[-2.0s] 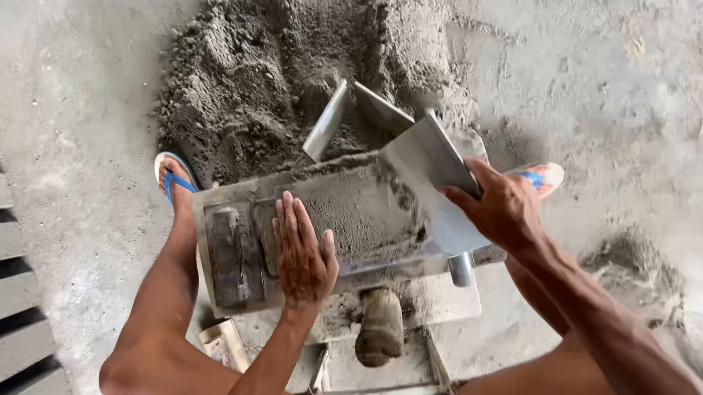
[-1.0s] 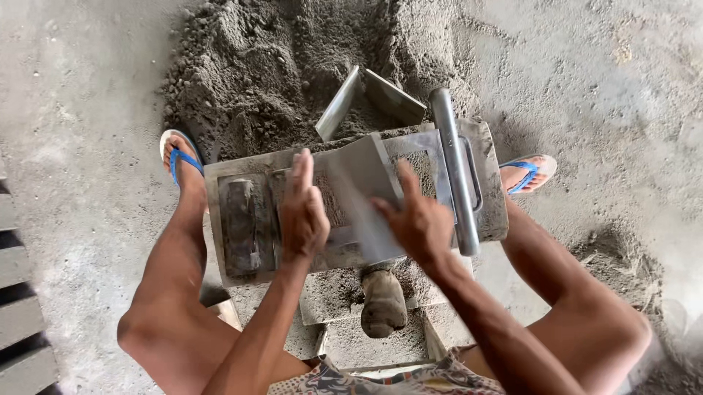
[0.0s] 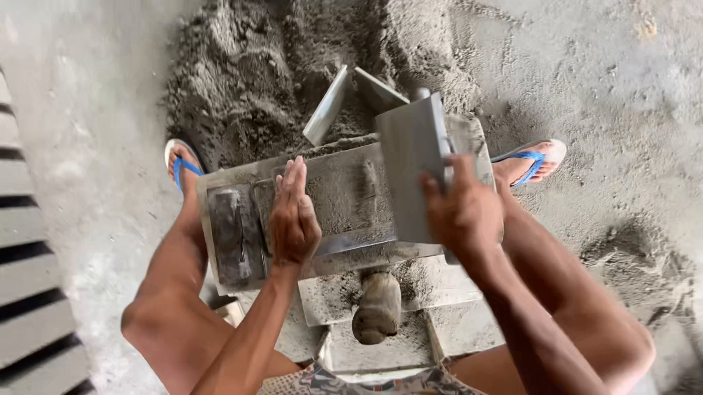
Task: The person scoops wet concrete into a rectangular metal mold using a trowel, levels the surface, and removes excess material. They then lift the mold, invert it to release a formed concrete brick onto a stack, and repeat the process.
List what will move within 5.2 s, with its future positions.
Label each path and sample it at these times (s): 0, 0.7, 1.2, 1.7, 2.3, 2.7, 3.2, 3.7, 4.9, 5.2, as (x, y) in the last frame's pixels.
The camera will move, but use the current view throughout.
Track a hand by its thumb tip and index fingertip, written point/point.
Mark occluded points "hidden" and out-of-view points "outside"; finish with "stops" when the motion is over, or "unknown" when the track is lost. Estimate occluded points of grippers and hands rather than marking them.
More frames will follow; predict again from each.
wide metal scraper: (415, 167) outside (676, 297) stops
dark press plate with handle: (236, 235) (236, 235) (236, 235) (236, 235) (235, 227) (366, 206) (364, 198) (364, 199) (355, 200) (356, 196)
steel pipe: (437, 176) (437, 176) (437, 176) (437, 176) (437, 176) (441, 182) (443, 186) (440, 220) (367, 235) (371, 237)
left hand: (305, 204)/(306, 168) (696, 280)/(683, 261) (567, 214)/(572, 204) (252, 209)/(233, 199) (245, 229)/(214, 228) (380, 229)/(363, 195) (383, 224)/(368, 186) (387, 224)/(373, 173) (342, 253)/(316, 191) (340, 252)/(318, 193)
right hand: (421, 186)/(443, 172) outside (635, 234)/(620, 224) (339, 229)/(340, 212) (483, 213)/(478, 211) (466, 204)/(463, 207) (463, 218)/(463, 206) (432, 200)/(438, 185) (348, 221)/(358, 240) (356, 217)/(361, 241)

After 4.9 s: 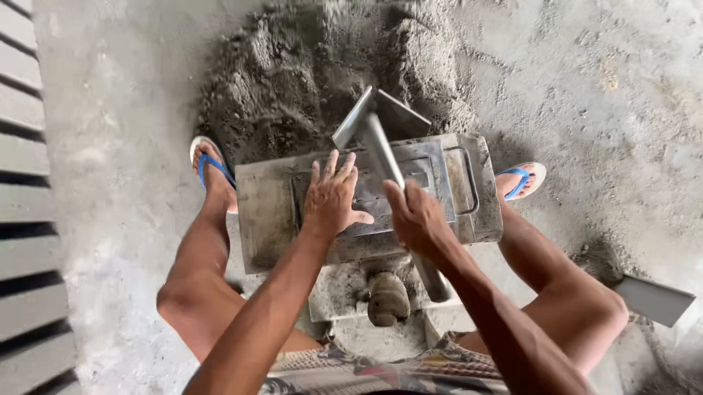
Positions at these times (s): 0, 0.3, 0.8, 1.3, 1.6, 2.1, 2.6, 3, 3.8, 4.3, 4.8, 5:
metal brick mold with handles: (373, 192) (373, 192) (373, 192) (373, 192) (373, 192) (386, 191) (390, 177) (387, 223) (397, 291) (389, 273) stops
dark press plate with handle: (379, 192) (380, 189) (384, 189) (379, 194) (384, 197) (386, 192) (388, 181) (386, 227) (406, 324) (406, 324) (411, 316) (405, 315)
steel pipe: (404, 203) (403, 210) (411, 220) (430, 228) (494, 192) (474, 168) stops
left hand: (374, 228)/(354, 175) (371, 227)/(356, 176) (375, 228)/(357, 175) (376, 214)/(351, 170) (303, 175)/(295, 179) (304, 169)/(306, 176) (304, 201)/(311, 212) (340, 161)/(329, 172) (338, 275)/(339, 277) (357, 292)/(357, 295) (431, 349)/(420, 310) (426, 343)/(411, 304)
right hand: (391, 190)/(393, 212) (392, 193)/(392, 217) (398, 201)/(397, 222) (421, 200)/(414, 226) (477, 188)/(490, 187) (462, 149)/(461, 153) (434, 116)/(425, 122) (475, 233)/(465, 235) (458, 284)/(462, 294) (493, 296)/(482, 279) (464, 347)/(469, 318) (460, 338)/(462, 309)

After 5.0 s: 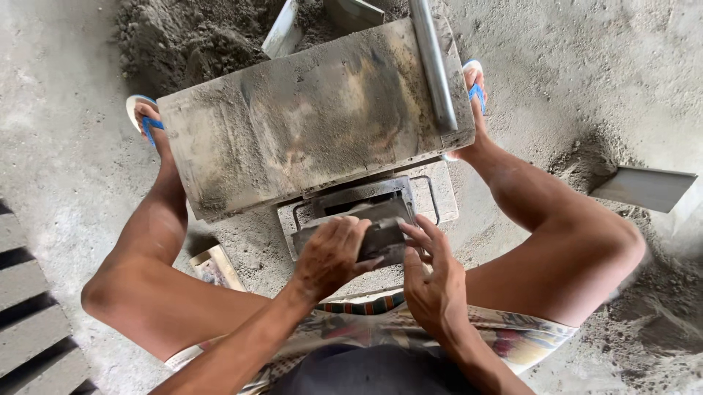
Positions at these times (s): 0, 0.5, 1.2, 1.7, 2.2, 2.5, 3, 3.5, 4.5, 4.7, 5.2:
dark press plate with handle: (360, 239) (204, 149) (209, 145) stops
concrete brick: (357, 219) (357, 219) (357, 219) (354, 218) hidden hidden hidden hidden outside outside outside
left hand: (382, 265)/(362, 226) (225, 146)/(202, 147) (268, 219)/(302, 224) (261, 203)/(296, 208) unknown
right hand: (407, 252)/(410, 220) (201, 123)/(180, 112) (442, 195)/(430, 196) (409, 172)/(387, 192) unknown

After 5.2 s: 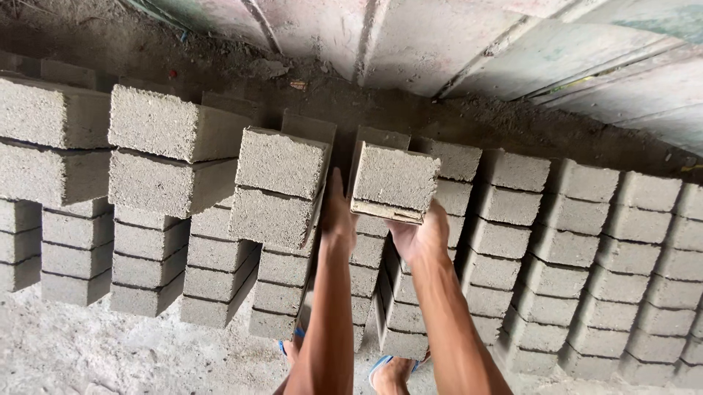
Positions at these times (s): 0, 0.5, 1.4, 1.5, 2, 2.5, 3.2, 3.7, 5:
concrete brick: (394, 179) (399, 220) hidden hidden hidden hidden hidden hidden hidden
dark rectangular base plate: (387, 213) outside outside outside outside outside outside outside outside
left hand: (343, 173)/(339, 175) outside outside outside outside outside outside outside outside
right hand: (423, 202)/(412, 193) outside unknown

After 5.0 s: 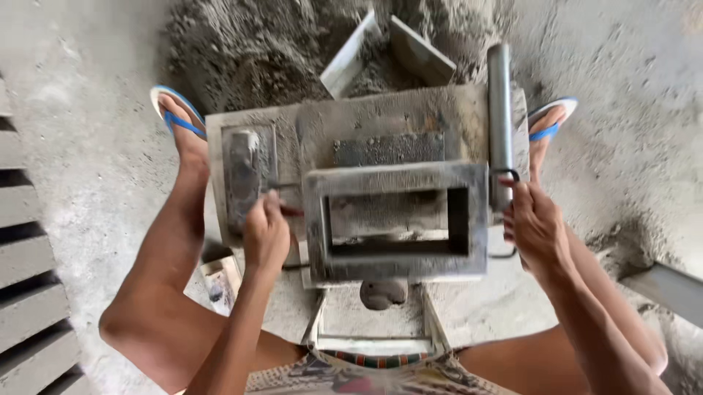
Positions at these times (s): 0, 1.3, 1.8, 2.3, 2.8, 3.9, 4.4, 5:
metal brick mold with handles: (395, 223) (394, 166) stops
small metal scoop plate: (349, 55) (309, 49) (330, 64) outside (331, 24) (337, 13) (266, 47) (322, 113)
small metal scoop plate: (422, 52) (406, 31) (391, 42) outside outside (443, 76) (347, 83) (364, 143)
left hand: (272, 198)/(288, 212) (299, 68)/(299, 73) (326, 81)/(328, 87) (321, 24)/(323, 29) (335, 79)/(328, 67) (323, 62)/(328, 51) (262, 65)/(253, 66) (321, 171)/(311, 151)
right hand: (520, 189)/(494, 190) (425, 45)/(430, 50) (396, 52)/(394, 74) (427, 15)/(420, 45) (472, 18)/(464, 70) (476, 103)/(482, 113) (367, 86)/(368, 82) (405, 139)/(384, 145)

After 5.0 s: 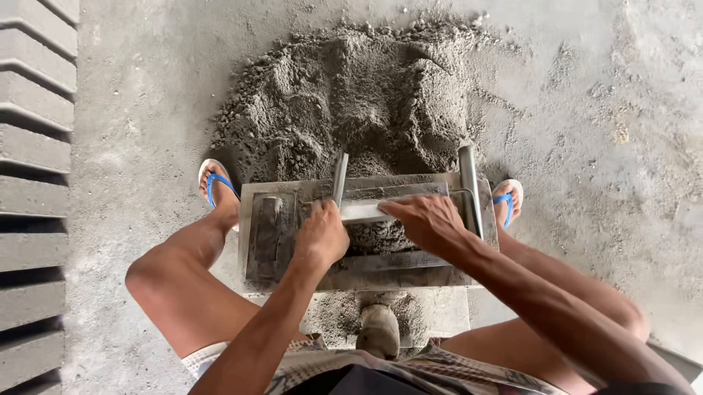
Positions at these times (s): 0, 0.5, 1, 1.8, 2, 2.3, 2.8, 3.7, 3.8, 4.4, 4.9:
small metal scoop plate: (339, 187) (345, 198) (386, 190) (292, 235) (294, 202) (372, 112) (372, 145) stops
small metal scoop plate: (371, 210) (446, 198) (403, 226) (509, 227) (499, 207) (423, 106) (417, 142) stops
wooden tamper block: hidden hidden hidden hidden hidden hidden hidden hidden hidden (217, 338) (167, 309)
left hand: (336, 230)/(328, 214) (354, 242)/(347, 228) (359, 208)/(377, 189) (295, 268)/(290, 264) (294, 221)/(288, 223) (362, 134)/(361, 131) (339, 142)/(333, 153) (277, 202)/(280, 204) (234, 199)/(240, 196) (231, 332)/(209, 331) (169, 301)/(157, 295)
right hand: (402, 208)/(386, 213) (460, 239)/(447, 208) (442, 226)/(433, 221) (513, 243)/(518, 260) (488, 221)/(491, 227) (432, 127)/(436, 125) (450, 143)/(450, 143) (481, 188)/(475, 202) (463, 160)/(460, 173) (195, 315)/(192, 307) (146, 270)/(129, 262)

